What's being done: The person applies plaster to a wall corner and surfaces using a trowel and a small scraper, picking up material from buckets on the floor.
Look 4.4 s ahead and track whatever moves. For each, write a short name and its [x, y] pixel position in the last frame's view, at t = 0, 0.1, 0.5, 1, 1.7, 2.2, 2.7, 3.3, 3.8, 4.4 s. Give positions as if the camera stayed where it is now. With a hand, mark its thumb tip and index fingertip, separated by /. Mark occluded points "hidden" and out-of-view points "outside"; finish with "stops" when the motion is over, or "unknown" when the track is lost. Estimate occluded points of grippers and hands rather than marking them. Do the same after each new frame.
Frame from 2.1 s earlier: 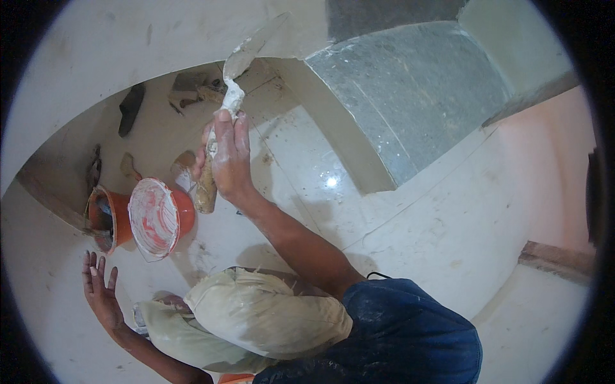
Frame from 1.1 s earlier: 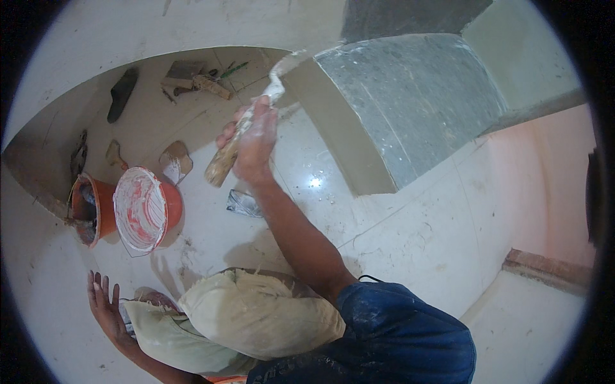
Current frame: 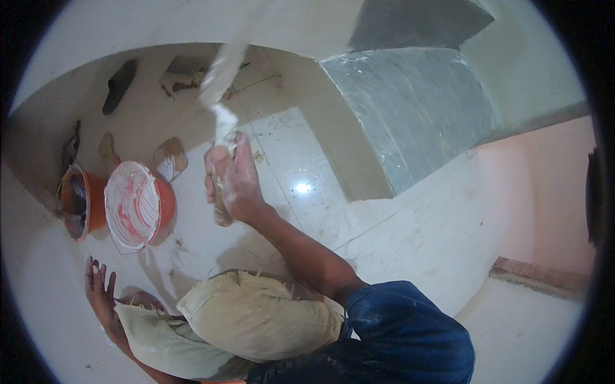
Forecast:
pointed trowel with wooden handle: [224, 120] [187, 144] [146, 178] [150, 187] stops
small dark rectangular scraper pad: [231, 207] [231, 207] [231, 207] [231, 207] [202, 222] [112, 320] hidden hidden hidden hidden
left hand: [95, 271]/[90, 260] [104, 274]/[97, 264] [142, 276]/[139, 267] [178, 285]/[176, 275] [172, 351]/[174, 340] [184, 355]/[181, 354] [194, 357]/[198, 357] [192, 358]/[193, 357] stops
right hand: [216, 147]/[214, 144] [194, 173]/[199, 161] [147, 189]/[150, 167] [147, 201]/[141, 184] [213, 238]/[201, 208] [129, 325]/[115, 315] [165, 312]/[164, 307] stops

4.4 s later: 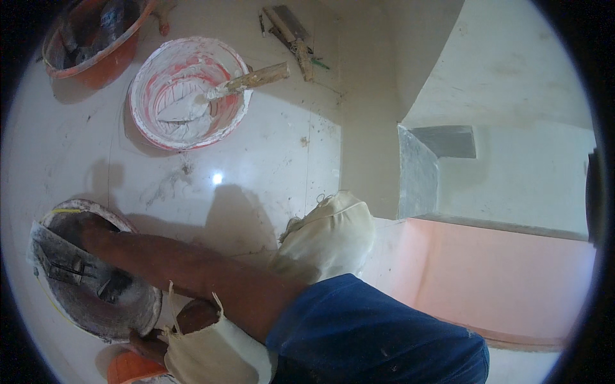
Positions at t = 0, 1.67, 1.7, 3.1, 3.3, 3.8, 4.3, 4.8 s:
small dark rectangular scraper pad: hidden [101, 234] [104, 236] [98, 264] hidden hidden hidden [95, 279]
left hand: [130, 330]/[122, 326] [134, 334]/[138, 319] [133, 332]/[139, 317] [105, 320]/[109, 315] [103, 324]/[105, 319] [104, 321]/[104, 317] [104, 313]/[102, 310] [109, 305]/[104, 300]
right hand: [99, 251]/[93, 236] [114, 248]/[106, 231] [114, 247]/[105, 230] [124, 288]/[120, 284] [119, 296]/[114, 293] [120, 291]/[117, 287] [109, 297]/[96, 290] [119, 299]/[108, 293]

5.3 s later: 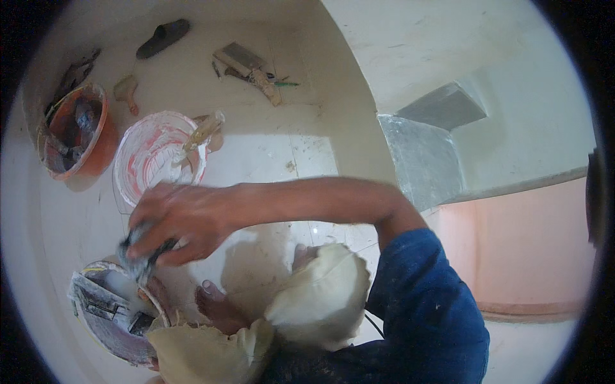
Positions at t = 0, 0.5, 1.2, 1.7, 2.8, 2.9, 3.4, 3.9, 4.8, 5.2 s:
small dark rectangular scraper pad: [142, 250] [368, 116] [345, 121] [359, 113] [331, 94] [339, 104] [364, 106] [359, 110] [375, 120] [356, 57]
left hand: [148, 328]/[141, 323] [141, 319]/[126, 305] [199, 285]/[170, 230] [182, 292]/[164, 248] [181, 281]/[165, 238] [180, 281]/[165, 239] [193, 270]/[168, 236] [184, 280]/[166, 239] [184, 288]/[167, 243] [190, 282]/[171, 239]
right hand: [169, 262]/[137, 251] [373, 116]/[385, 120] [356, 129]/[355, 121] [369, 125]/[362, 113] [353, 109]/[339, 96] [356, 115]/[344, 103] [374, 118]/[364, 106] [368, 120]/[359, 109] [378, 118]/[385, 128] [342, 65]/[381, 65]

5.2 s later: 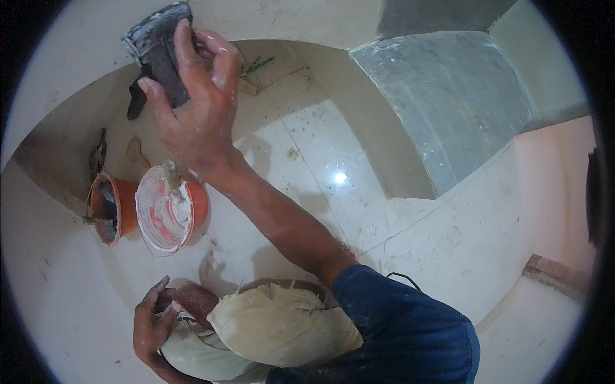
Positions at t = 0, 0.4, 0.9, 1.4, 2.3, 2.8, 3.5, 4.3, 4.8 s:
small dark rectangular scraper pad: [165, 54] [304, 21] [315, 65] [76, 168] [230, 33] [75, 112] [234, 56] [395, 40] [377, 39]
left hand: [180, 311]/[165, 280] [181, 312]/[166, 282] [179, 313]/[165, 285] [179, 310]/[166, 281] [179, 320]/[164, 287] [181, 314]/[168, 281] [181, 314]/[168, 282] [186, 331]/[169, 293] [182, 332]/[166, 292]
right hand: [167, 73]/[211, 19] [264, 36]/[316, 20] [330, 69]/[324, 57] [85, 163]/[92, 123] [216, 60]/[242, 22] [106, 123]/[100, 68] [247, 58]/[241, 49] [415, 58]/[400, 29] [394, 49]/[377, 35]

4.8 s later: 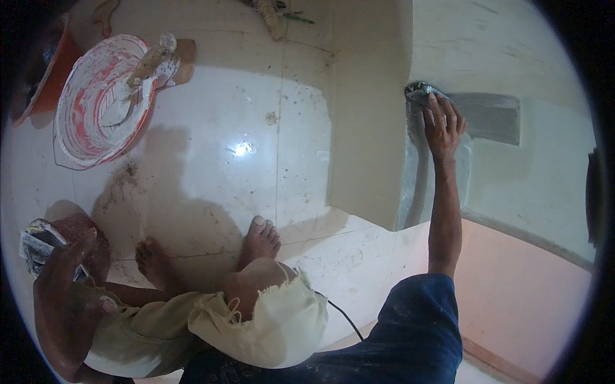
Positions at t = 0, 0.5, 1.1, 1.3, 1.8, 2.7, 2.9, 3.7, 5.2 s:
small dark rectangular scraper pad: [426, 96] [437, 106] [437, 105] [425, 94] [438, 109] [428, 175] [349, 117] [344, 96] [384, 94]
left hand: [96, 315]/[78, 246] [100, 302]/[82, 234] [95, 294]/[76, 233] [98, 287]/[83, 229] [91, 289]/[74, 234] [98, 280]/[83, 216] [108, 292]/[90, 227] [115, 324]/[84, 259] outside/[116, 330]
right hand: [426, 110]/[432, 96] [437, 119]/[444, 109] [437, 118]/[443, 106] [428, 112]/[429, 98] [442, 123]/[444, 111] [422, 183]/[447, 163] [363, 127]/[358, 113] [330, 105]/[361, 93] [378, 105]/[386, 89]

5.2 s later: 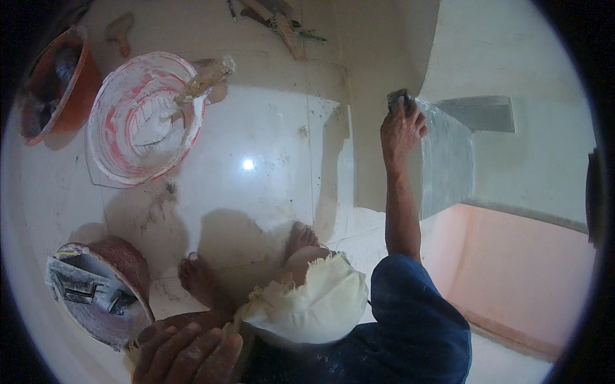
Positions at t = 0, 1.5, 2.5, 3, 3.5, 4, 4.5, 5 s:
small dark rectangular scraper pad: [400, 104] [376, 134] [357, 114] [359, 183] [401, 189] [378, 167] [361, 202] [371, 209]
left hand: outside/[226, 337] outside/[224, 345] [233, 375]/[220, 327] [237, 381]/[220, 332] outside/[223, 331] outside/[221, 338] outside/[221, 344] outside/[221, 340]
right hand: [395, 114]/[401, 99] [378, 146]/[378, 134] [362, 119]/[360, 108] [366, 189]/[364, 177] [396, 206]/[401, 187] [380, 184]/[378, 166] [368, 200]/[364, 197] [377, 204]/[373, 200]

